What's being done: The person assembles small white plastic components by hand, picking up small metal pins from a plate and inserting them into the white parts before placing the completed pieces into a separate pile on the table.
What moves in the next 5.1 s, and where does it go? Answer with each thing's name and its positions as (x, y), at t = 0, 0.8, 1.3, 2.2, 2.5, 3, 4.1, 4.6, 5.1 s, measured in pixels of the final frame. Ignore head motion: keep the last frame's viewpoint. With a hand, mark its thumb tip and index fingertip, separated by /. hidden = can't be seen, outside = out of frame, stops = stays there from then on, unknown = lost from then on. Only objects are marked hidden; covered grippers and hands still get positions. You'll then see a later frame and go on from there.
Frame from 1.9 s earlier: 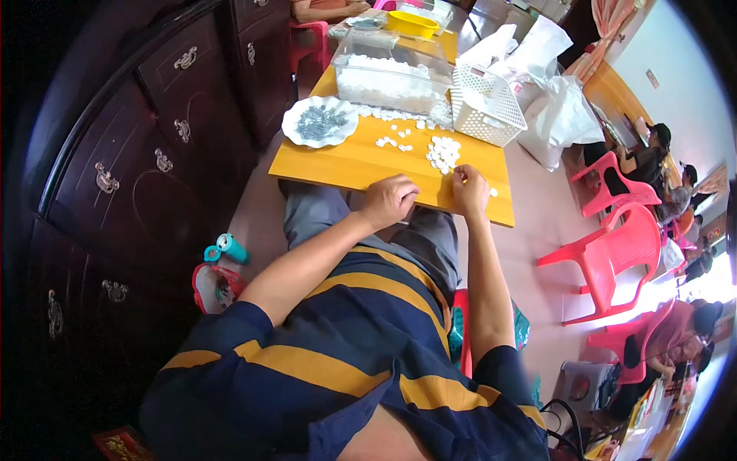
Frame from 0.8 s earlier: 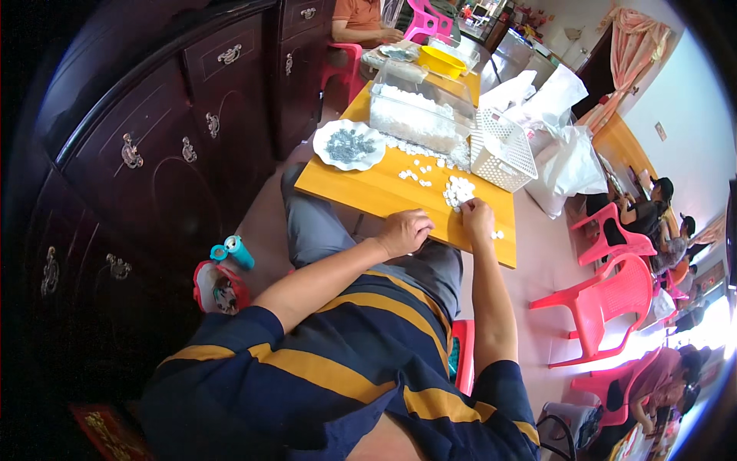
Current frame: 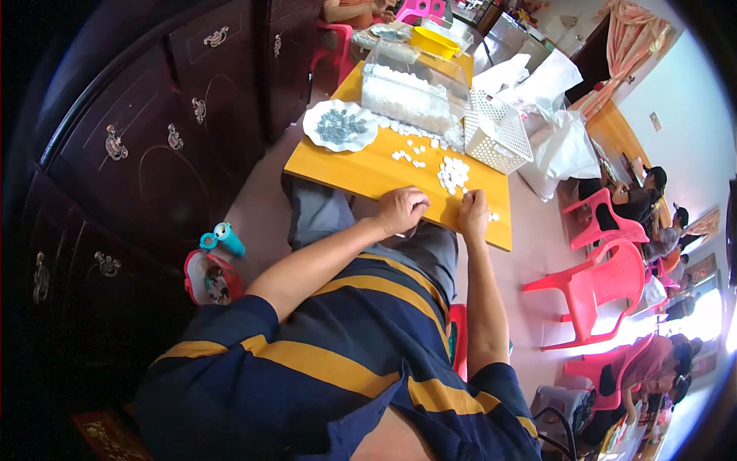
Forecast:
yellow wooden table: (404, 157) (404, 157) (404, 157) (404, 157) (404, 157) (411, 156) (399, 205) (404, 199) (404, 199)
left hand: (426, 206)/(426, 206) (440, 212)/(439, 210) (432, 211)/(430, 210) (431, 210)/(429, 208) (407, 161)/(405, 163) (319, 144)/(320, 145) (295, 199)/(297, 200) (296, 197)/(295, 198) (463, 233)/(458, 232)
right hand: (467, 194)/(470, 196) (447, 209)/(449, 205) (455, 191)/(456, 188) (465, 193)/(468, 193) (518, 208)/(518, 206) (521, 224)/(518, 227) (523, 276)/(522, 277) (543, 260)/(541, 259) (482, 244)/(477, 242)

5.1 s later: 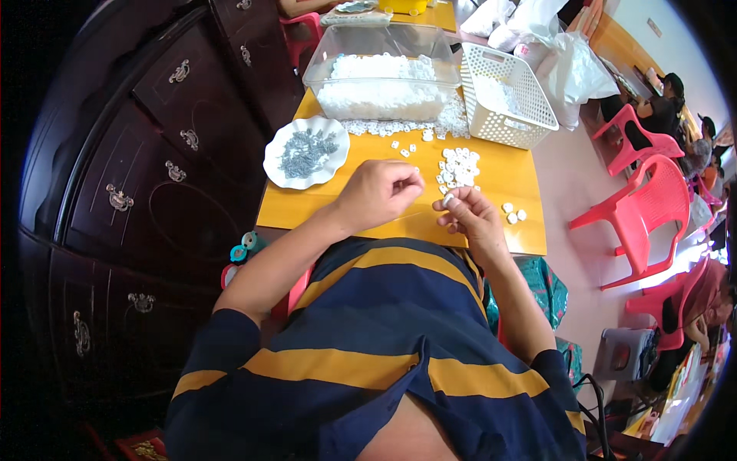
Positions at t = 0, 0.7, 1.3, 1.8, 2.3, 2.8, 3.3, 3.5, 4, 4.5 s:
small white plastic piece: (447, 201) (470, 199) (481, 189) hidden hidden hidden hidden hidden hidden hidden
small white plastic housing: hidden hidden hidden hidden (467, 189) (432, 209) (427, 209) (427, 210) stops
left hand: (416, 192)/(413, 192) (442, 191)/(440, 193) (426, 195)/(424, 197) (424, 196)/(422, 198) (426, 198)/(424, 199) (423, 205)/(422, 205) (413, 205)/(411, 205) stops
right hand: (454, 198)/(449, 197) (471, 201)/(469, 199) (491, 189)/(493, 186) (462, 189)/(469, 190) (470, 184)/(472, 189) (438, 204)/(432, 204) (431, 205)/(427, 201) (429, 209)/(424, 199) (427, 210)/(430, 200) (429, 211)/(431, 201)

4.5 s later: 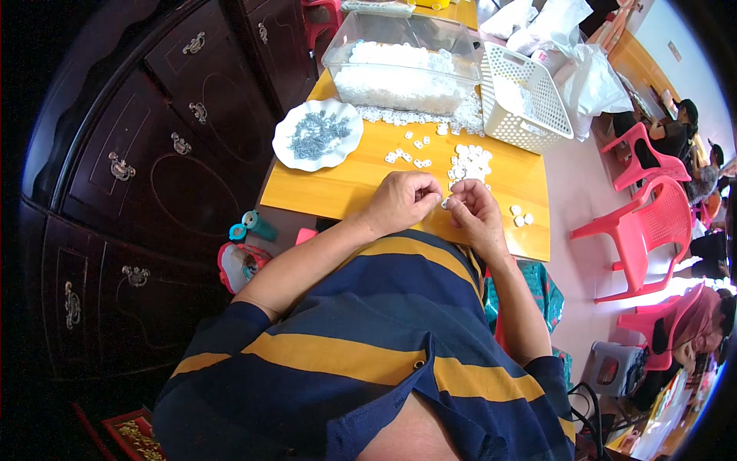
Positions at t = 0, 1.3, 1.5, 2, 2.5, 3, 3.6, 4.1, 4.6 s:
small white plastic housing: (446, 204) (531, 182) (535, 182) (525, 185) (489, 198) (479, 204) (474, 206) stops
small white plastic cap: hidden (497, 194) (505, 192) (492, 190) (477, 189) (471, 191) (467, 194) (468, 197) (466, 203)
small metal pin: (443, 202) (531, 182) (535, 182) (525, 185) (489, 198) (479, 204) (474, 206) (472, 209) hidden
left hand: (436, 195)/(435, 197) (494, 195)/(488, 188) (505, 195)/(498, 189) (498, 199)/(496, 192) (472, 190)/(476, 184) (466, 192)/(476, 183) (464, 196)/(472, 188) (465, 200)/(474, 191) (464, 203)/(471, 197)
right hand: (451, 201)/(454, 191) (537, 182)/(539, 178) (541, 181)/(543, 178) (530, 184)/(532, 180) (496, 194)/(498, 190) (483, 201)/(487, 196) (478, 204)/(481, 199) (477, 205)/(480, 200) (473, 204)/(473, 202)

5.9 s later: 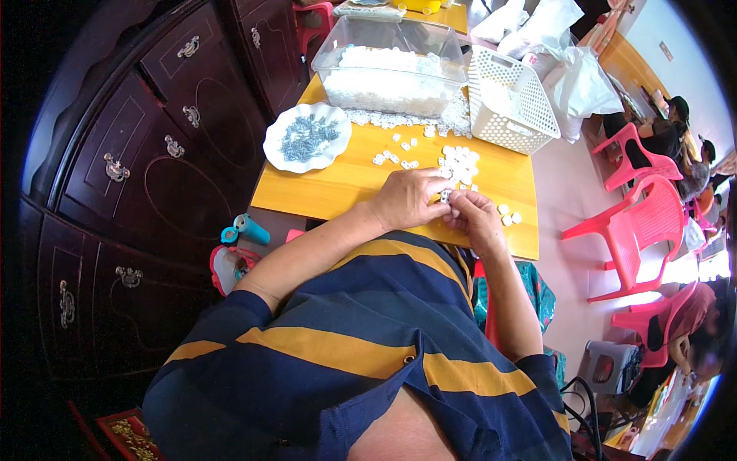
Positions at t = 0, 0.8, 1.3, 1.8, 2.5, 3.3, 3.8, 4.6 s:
small white plastic housing: (446, 198) (448, 192) (483, 212) (500, 202) hidden hidden hidden hidden
small white plastic cap: (444, 195) (447, 190) (483, 210) (500, 201) hidden hidden hidden hidden
left hand: (448, 205)/(451, 187) (449, 199)/(450, 184) (367, 148)/(366, 134) (301, 151)/(301, 135) (279, 124)/(284, 114) (290, 120)/(297, 116) (322, 125)/(322, 114) (318, 113)/(322, 111)
right hand: (455, 194)/(447, 202) (457, 191)/(449, 196) (490, 208)/(493, 214) (509, 202)/(516, 207) (492, 198)/(496, 198) (488, 203)/(490, 204) (496, 176)/(502, 160) (473, 193)/(478, 165)

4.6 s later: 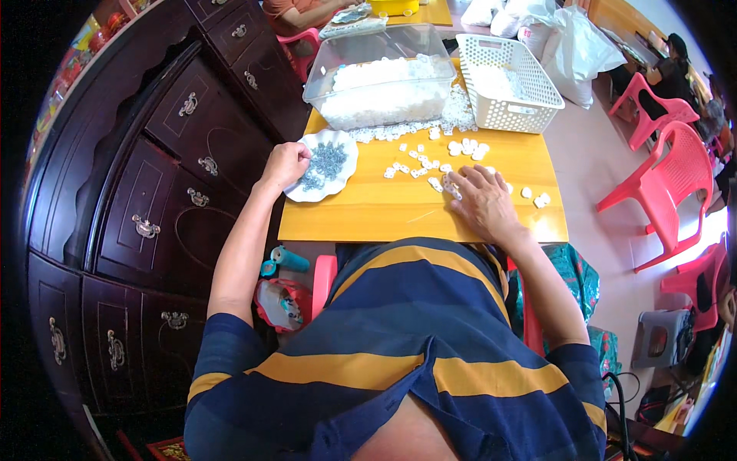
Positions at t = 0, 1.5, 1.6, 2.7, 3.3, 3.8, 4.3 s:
left hand: (304, 160)/(307, 158) (470, 146)/(471, 144) (486, 152)/(487, 150) (481, 156)/(484, 159) (480, 152)/(484, 150) (500, 151)/(503, 146) (505, 178)/(513, 165)
right hand: (455, 204)/(454, 175) (548, 152)/(544, 143) (563, 146)/(557, 138) (688, 350)/(691, 338) (658, 196)/(653, 187) (554, 151)/(551, 158) (516, 178)/(510, 189)

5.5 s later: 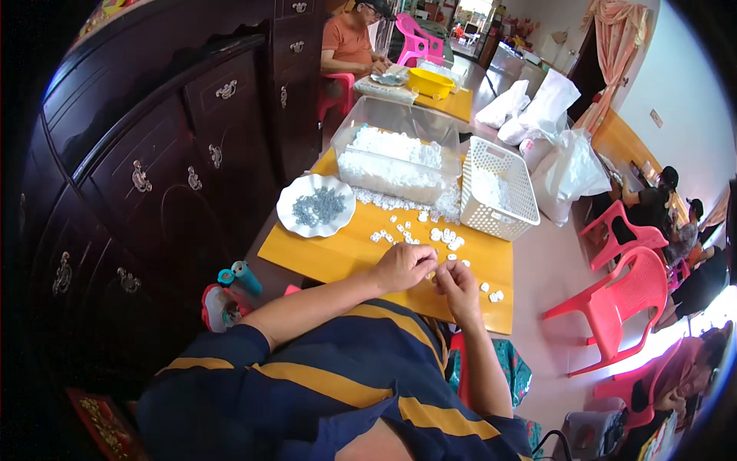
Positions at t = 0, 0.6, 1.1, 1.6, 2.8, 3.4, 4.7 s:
left hand: (436, 263)/(429, 264) (411, 241)/(410, 244) (405, 237)/(404, 239) (409, 242)/(408, 243) (411, 252)/(411, 253) stops
right hand: (441, 268)/(439, 274) (435, 256)/(438, 255) (437, 256)/(438, 254) (419, 266)/(423, 265) (420, 257)/(422, 251) (419, 260)/(424, 257) (419, 261)/(425, 260)

